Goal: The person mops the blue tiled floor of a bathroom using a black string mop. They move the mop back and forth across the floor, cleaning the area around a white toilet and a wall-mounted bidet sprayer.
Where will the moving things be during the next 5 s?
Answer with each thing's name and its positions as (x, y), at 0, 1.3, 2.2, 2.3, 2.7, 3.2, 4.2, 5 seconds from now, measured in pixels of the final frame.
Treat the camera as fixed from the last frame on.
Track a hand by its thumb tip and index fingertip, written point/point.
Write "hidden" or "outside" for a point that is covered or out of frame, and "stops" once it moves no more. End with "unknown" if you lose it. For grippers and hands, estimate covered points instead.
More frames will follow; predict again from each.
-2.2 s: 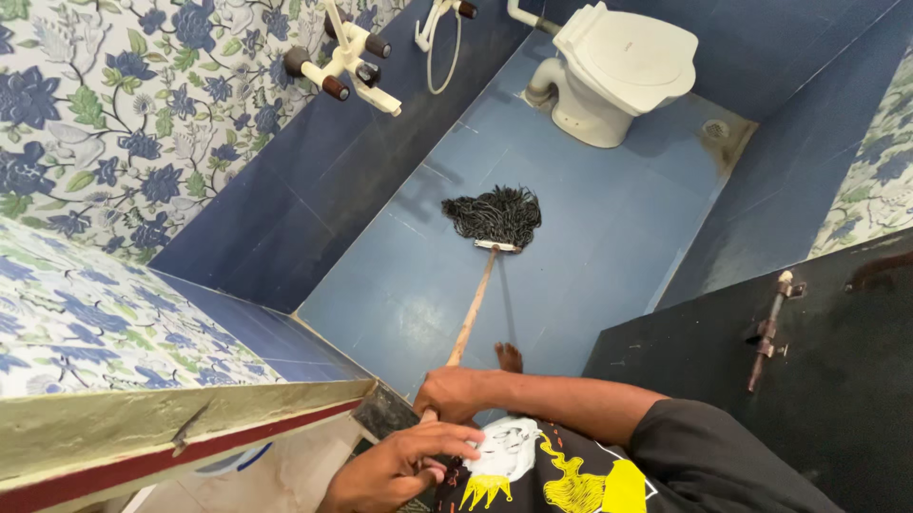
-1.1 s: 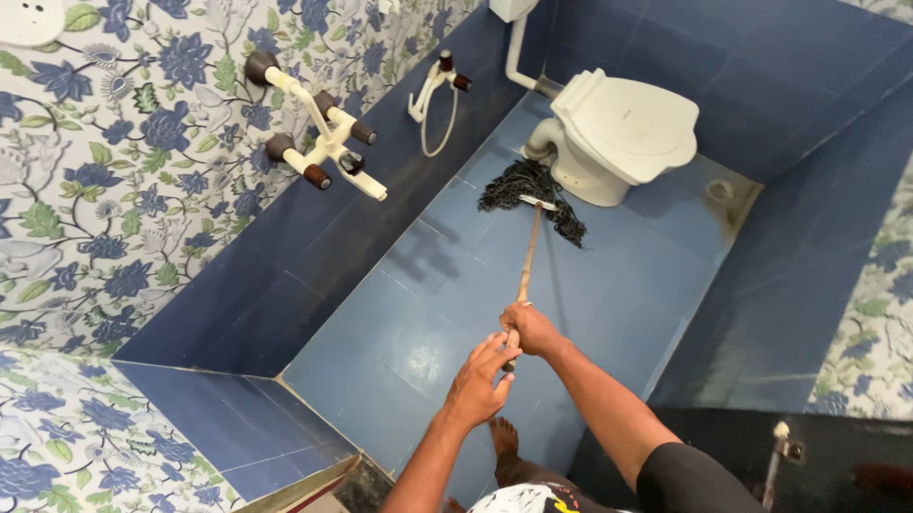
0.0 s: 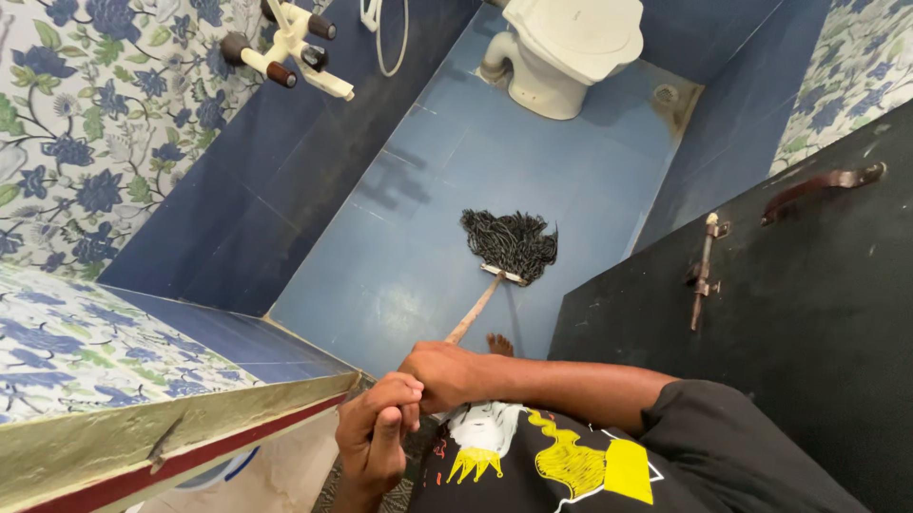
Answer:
black string mop with wooden handle: (502, 274) (529, 181) (492, 151) (498, 130) (519, 71) (487, 129) (448, 90) (445, 109)
left hand: (392, 404)/(416, 395) (494, 342)/(482, 357) (454, 307)/(464, 324) (459, 282)/(464, 295) (509, 190)/(507, 202) (486, 252)/(482, 268) (512, 218)/(506, 231) (544, 221)/(515, 253)
right hand: (412, 411)/(411, 400) (451, 316)/(467, 310) (427, 301)/(432, 293) (435, 278)/(439, 272) (486, 207)/(486, 198) (457, 251)/(454, 242) (462, 223)/(468, 216) (452, 234)/(454, 219)

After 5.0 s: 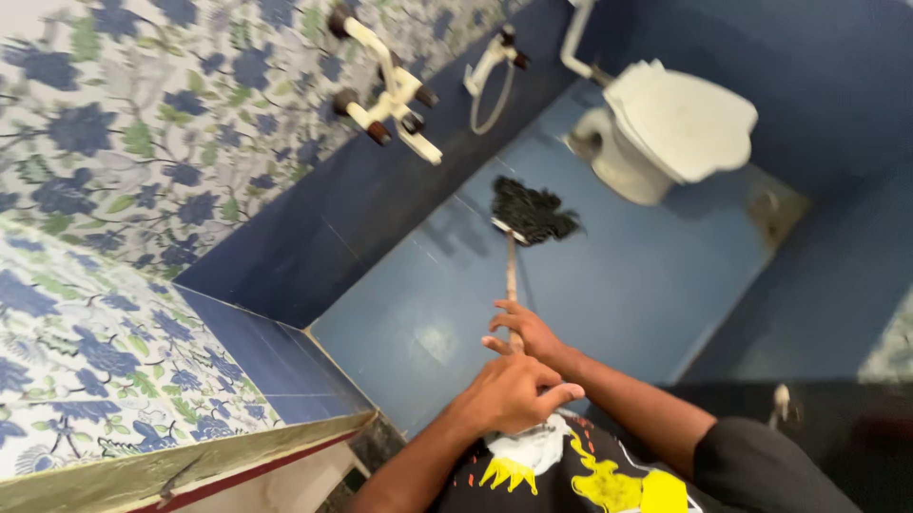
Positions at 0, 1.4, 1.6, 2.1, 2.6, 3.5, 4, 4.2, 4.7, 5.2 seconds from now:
black string mop with wooden handle: (511, 232) (537, 102) (534, 101) (516, 180) (487, 231) (510, 181) (498, 231) (490, 244) (490, 256) (547, 151)
left hand: (577, 394)/(539, 411) (578, 239)/(573, 239) (587, 227)/(577, 231) (490, 336)/(482, 339) (435, 389)/(425, 381) (439, 293)/(432, 287) (445, 347)/(440, 340) (445, 403)/(439, 386) (434, 403)/(433, 408) (514, 275)/(508, 280)
right hand: (484, 346)/(490, 330) (537, 235)/(538, 226) (535, 230)/(541, 218) (463, 315)/(469, 308) (419, 378)/(421, 370) (435, 324)/(432, 319) (441, 356)/(438, 351) (440, 379)/(444, 372) (443, 395)/(448, 385) (498, 285)/(501, 276)

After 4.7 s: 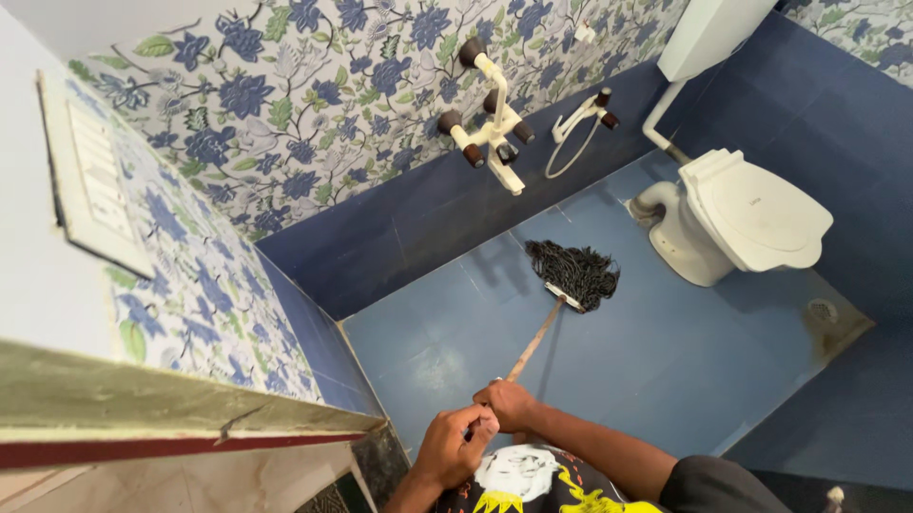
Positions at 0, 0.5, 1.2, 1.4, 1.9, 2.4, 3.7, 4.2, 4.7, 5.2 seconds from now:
black string mop with wooden handle: (564, 296) (630, 210) (622, 209) (597, 238) (552, 268) (582, 245) (551, 305) (591, 242) (639, 181) (592, 218)
left hand: (496, 424)/(491, 429) (583, 320)/(574, 323) (586, 308)/(565, 315) (548, 322)/(534, 339) (525, 411)/(497, 398) (562, 325)/(556, 321) (530, 454)/(515, 443) (525, 389)/(516, 386) (598, 308)/(580, 311) (561, 323)/(538, 325)
right hand: (483, 420)/(489, 412) (553, 326)/(557, 318) (544, 301)/(551, 301) (510, 325)/(521, 320) (480, 359)/(488, 361) (504, 327)/(511, 319) (486, 403)/(492, 400) (492, 365)/(493, 355) (558, 291)/(559, 277) (509, 298)/(524, 288)

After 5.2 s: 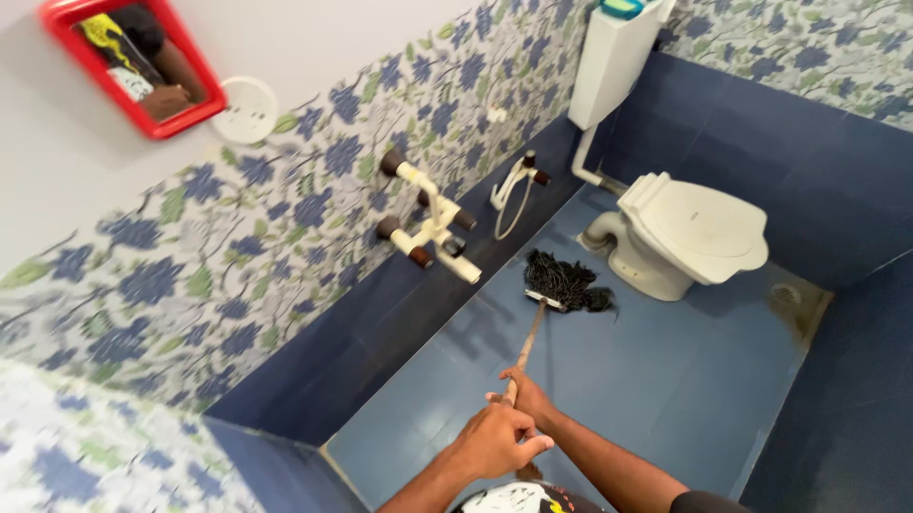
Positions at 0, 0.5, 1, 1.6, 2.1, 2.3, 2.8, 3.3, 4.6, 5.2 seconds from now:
black string mop with wooden handle: (545, 301) (483, 326) (520, 226) (554, 172) (529, 239) (514, 287) (509, 272) (529, 254) (514, 323) (501, 363)
left hand: (548, 443)/(526, 450) (492, 504)/(473, 502) (504, 370)/(497, 370) (564, 284)/(547, 292) (534, 364)/(512, 370) (500, 417)/(493, 413) (505, 410)/(507, 409) (551, 364)/(548, 365) (451, 488)/(478, 478) outside
right hand: (489, 397)/(501, 378) (452, 415)/(457, 415) (474, 347)/(484, 333) (529, 289)/(523, 268) (517, 323)/(510, 317) (499, 369)/(484, 355) (468, 369)/(485, 371) (495, 337)/(511, 343) (453, 443)/(465, 437) (429, 501)/(441, 496)

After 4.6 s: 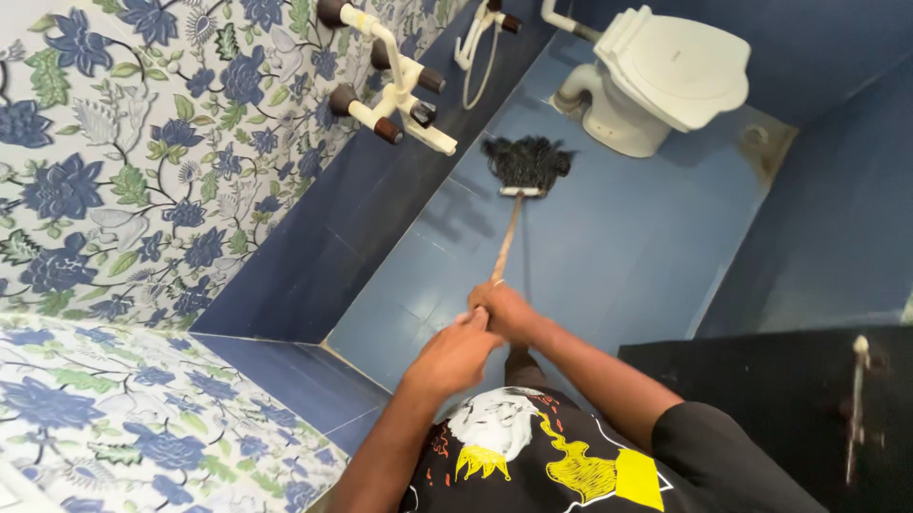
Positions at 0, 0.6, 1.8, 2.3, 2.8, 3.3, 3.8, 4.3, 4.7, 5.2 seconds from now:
black string mop with wooden handle: (521, 192) (513, 234) (580, 196) (547, 276) (539, 295) (582, 180) (619, 120) (618, 238) (582, 345) (605, 261)
left hand: (476, 358)/(500, 346) (461, 413)/(490, 400) (597, 263)/(601, 256) (550, 463)/(549, 458) (528, 489)/(539, 488) (555, 352)/(551, 355) (636, 278)/(626, 261) (609, 407)/(592, 399) outside (566, 411)/(556, 408)
right hand: (468, 320)/(479, 313) (454, 372)/(465, 367) (519, 280)/(528, 275) (482, 392)/(512, 388) (472, 433)/(495, 427) (514, 339)/(518, 335) (587, 256)/(584, 248) (540, 347)/(546, 349) (507, 485)/(502, 474) (517, 386)/(514, 374)

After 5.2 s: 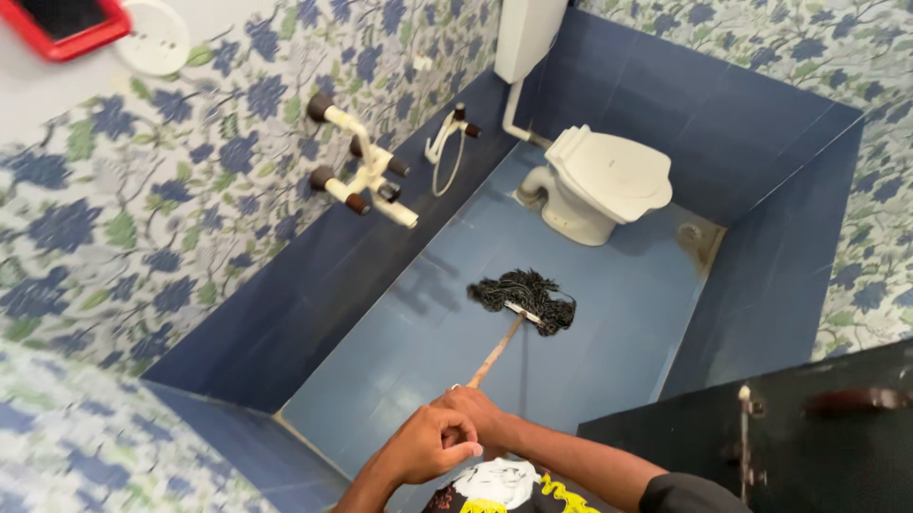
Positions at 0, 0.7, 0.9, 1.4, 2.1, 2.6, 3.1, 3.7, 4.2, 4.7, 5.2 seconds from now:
black string mop with wooden handle: (522, 313) (575, 256) (570, 299) (536, 315) (641, 224) (619, 283) (563, 335) (653, 291) (697, 275) (631, 330) (620, 318)
left hand: (474, 450)/(467, 448) (530, 408)/(553, 392) (492, 437)/(527, 408) (415, 427)/(428, 402) (556, 318)/(565, 315) (518, 366)/(526, 366) (452, 392)/(454, 380) (539, 347)/(540, 334) (635, 383)/(642, 375) (565, 420)/(549, 413) (551, 431)/(539, 420)
right hand: (444, 436)/(442, 424) (511, 384)/(520, 380) (483, 415)/(484, 405) (417, 433)/(418, 425) (547, 323)/(548, 313) (516, 367)/(519, 359) (439, 400)/(432, 390) (516, 354)/(517, 347) (612, 354)/(615, 353) (529, 381)/(535, 385) (514, 380)/(527, 388)

